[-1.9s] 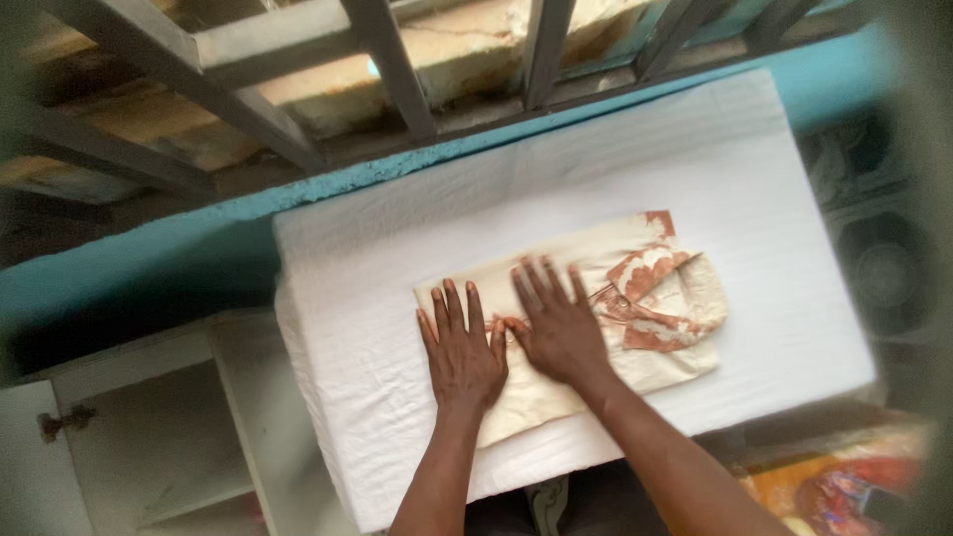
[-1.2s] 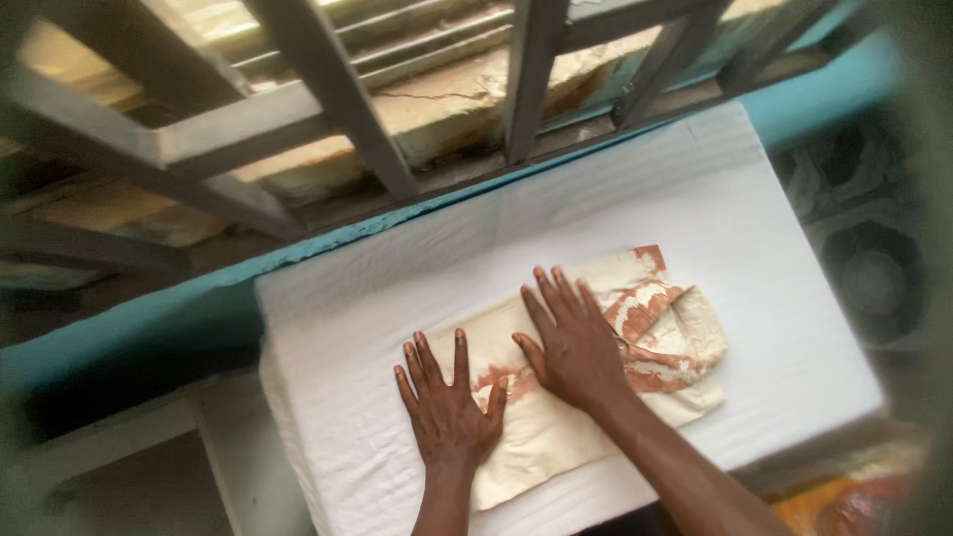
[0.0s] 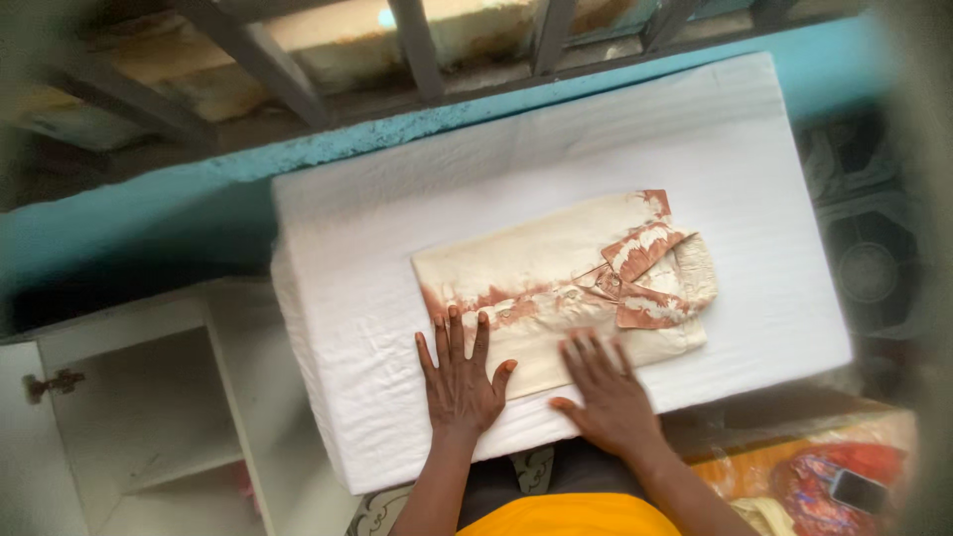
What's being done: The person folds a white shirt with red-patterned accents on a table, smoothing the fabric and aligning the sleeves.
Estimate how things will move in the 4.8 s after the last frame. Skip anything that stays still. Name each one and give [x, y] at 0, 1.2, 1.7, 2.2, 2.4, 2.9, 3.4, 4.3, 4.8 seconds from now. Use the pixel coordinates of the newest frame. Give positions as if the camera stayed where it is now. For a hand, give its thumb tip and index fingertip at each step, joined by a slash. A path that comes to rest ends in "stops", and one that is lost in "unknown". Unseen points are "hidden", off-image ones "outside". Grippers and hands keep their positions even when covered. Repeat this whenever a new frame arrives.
cream shirt with red-patterned accents: [563, 295] [563, 295] [564, 297] [562, 295] [566, 299] [562, 294] [571, 299] [568, 291] [553, 199]
left hand: [511, 362]/[479, 313] [481, 407]/[439, 374] [468, 412]/[454, 388] [461, 412]/[448, 395] [460, 424]/[464, 410] [459, 417]/[456, 425] [467, 393]/[480, 406] [519, 351]/[517, 345] [478, 307]/[480, 287]
right hand: [547, 396]/[555, 337] [672, 373]/[667, 343] [672, 360]/[669, 347] [679, 349]/[677, 342] [683, 352]/[681, 344] [693, 351]/[680, 337] [612, 316]/[614, 301] [516, 249]/[511, 211] [701, 166]/[665, 151]

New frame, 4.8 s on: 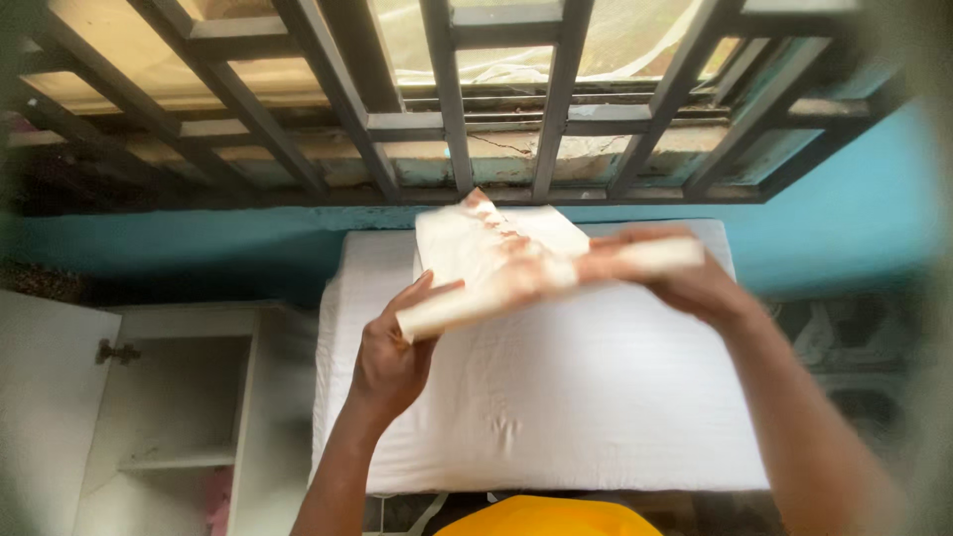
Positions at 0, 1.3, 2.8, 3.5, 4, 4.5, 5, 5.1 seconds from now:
cream shirt with red-patterned accents: [514, 265] [475, 342] stops
left hand: [442, 314]/[448, 305] [461, 418]/[459, 384] [492, 403]/[473, 361] [493, 406]/[471, 361] [495, 405]/[475, 357] [479, 397]/[472, 355] stops
right hand: [606, 263]/[590, 251] [487, 410]/[503, 380] [412, 314]/[434, 274] [452, 321]/[476, 282] [480, 302]/[495, 268] [466, 412]/[492, 364] [502, 415]/[528, 374] [492, 418]/[513, 375]

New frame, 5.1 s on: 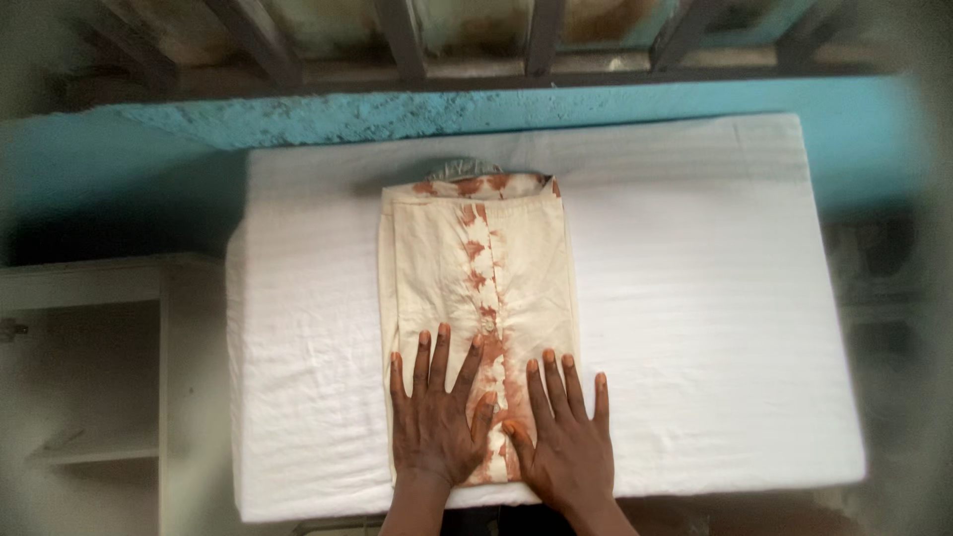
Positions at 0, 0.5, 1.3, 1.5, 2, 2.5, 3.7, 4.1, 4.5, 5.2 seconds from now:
cream shirt with red-patterned accents: [482, 325] [482, 325] [482, 325] [482, 325] [482, 325] [482, 325] [482, 325] [482, 325] [469, 338] [489, 407]
left hand: [491, 395]/[475, 336] [492, 389]/[476, 333] [489, 397]/[470, 336] [489, 395]/[474, 335] [486, 391]/[470, 333] [514, 301]/[497, 231] [466, 466]/[435, 394] [383, 468]/[374, 419] [402, 459]/[389, 487] outside
right hand: [508, 425]/[536, 365] [505, 419]/[535, 358] [503, 426]/[534, 363] [506, 420]/[536, 357] [502, 419]/[531, 359] [463, 471]/[472, 399] [500, 447]/[522, 382] [567, 459]/[580, 405] [550, 450]/[577, 450] outside/[595, 510]

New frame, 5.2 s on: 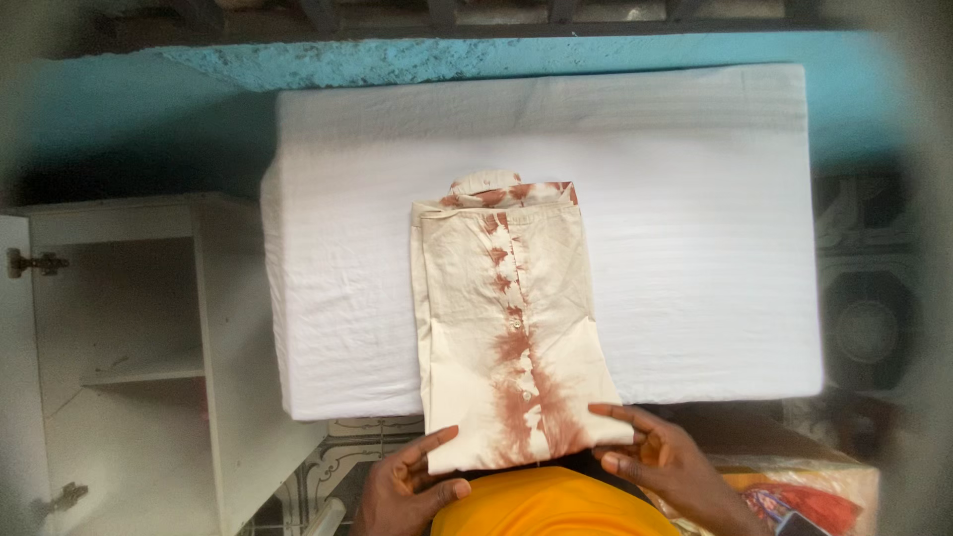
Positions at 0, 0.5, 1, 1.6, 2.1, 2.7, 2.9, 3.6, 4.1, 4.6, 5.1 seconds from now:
cream shirt with red-patterned accents: [511, 328] [506, 266] [505, 251] stops
left hand: [462, 472]/[454, 431] [426, 246]/[421, 245] [429, 214]/[420, 216] [426, 230]/[405, 229] [506, 270]/[495, 223] [500, 273]/[491, 222] [504, 270]/[489, 218] [484, 259]/[452, 204] [516, 292]/[479, 234] [515, 289]/[484, 230] [508, 259]/[464, 205]
right hand: [609, 455]/[595, 414] [575, 232]/[579, 230] [562, 190]/[573, 189] [558, 205]/[580, 195] [514, 273]/[522, 228] [494, 258]/[518, 200] [505, 252]/[528, 200] [550, 235]/[576, 195] [525, 287]/[550, 227] [507, 245]/[532, 196] [511, 239]/[545, 186]

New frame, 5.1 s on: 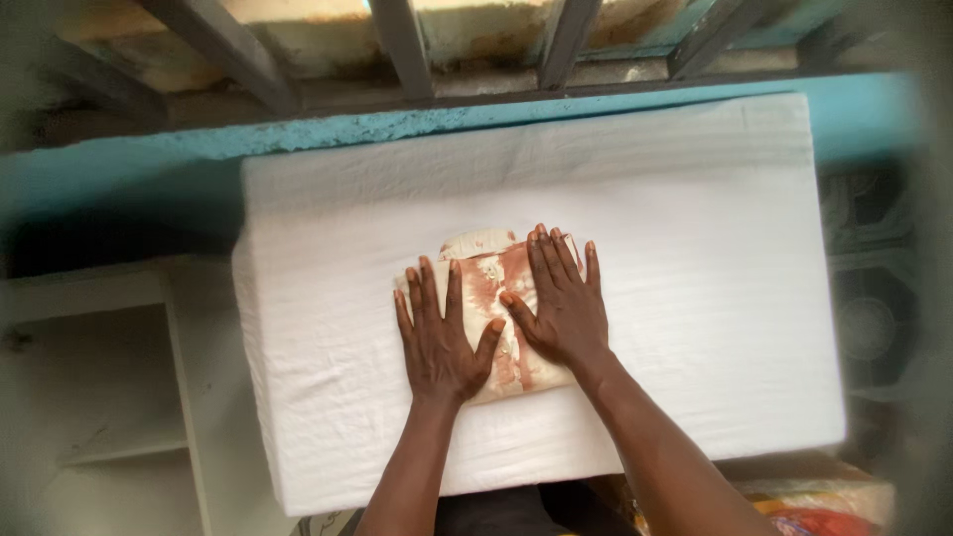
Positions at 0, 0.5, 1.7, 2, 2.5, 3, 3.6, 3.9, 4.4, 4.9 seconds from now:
cream shirt with red-patterned accents: [493, 316] [493, 316] [729, 280] [563, 307] stops
left hand: [502, 321]/[452, 265] [439, 313]/[389, 272] [423, 355]/[405, 353] [415, 356]/[408, 362] [574, 332]/[511, 270] [578, 338]/[514, 268] [573, 333]/[512, 267] [569, 327]/[510, 267] [556, 334]/[503, 269] [505, 314]/[457, 275]
right hand: [504, 299]/[536, 237] [547, 283]/[576, 232] [652, 330]/[691, 288] [409, 500]/[399, 478] [578, 326]/[615, 263] [572, 333]/[601, 262] [570, 310]/[602, 243] [580, 314]/[623, 251] [562, 340]/[604, 269] [637, 293]/[669, 267]

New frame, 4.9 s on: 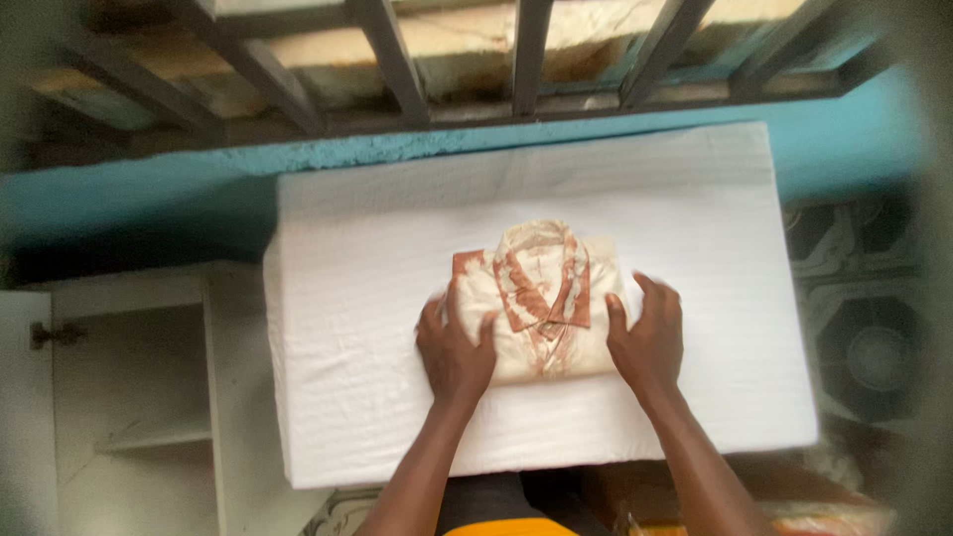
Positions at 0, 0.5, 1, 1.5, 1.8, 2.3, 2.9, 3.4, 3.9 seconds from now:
cream shirt with red-patterned accents: [539, 305] [553, 327] [585, 398] [628, 533] outside outside outside outside outside
left hand: [493, 317]/[453, 284] [491, 320]/[489, 312] [467, 386]/[494, 363] [500, 468]/[552, 453] outside/[543, 531] outside/[438, 533] outside outside outside
right hand: [609, 300]/[639, 278] [607, 326]/[612, 314] [698, 376]/[637, 345] [779, 507]/[664, 448] outside/[655, 500] outside/[579, 513] outside outside outside

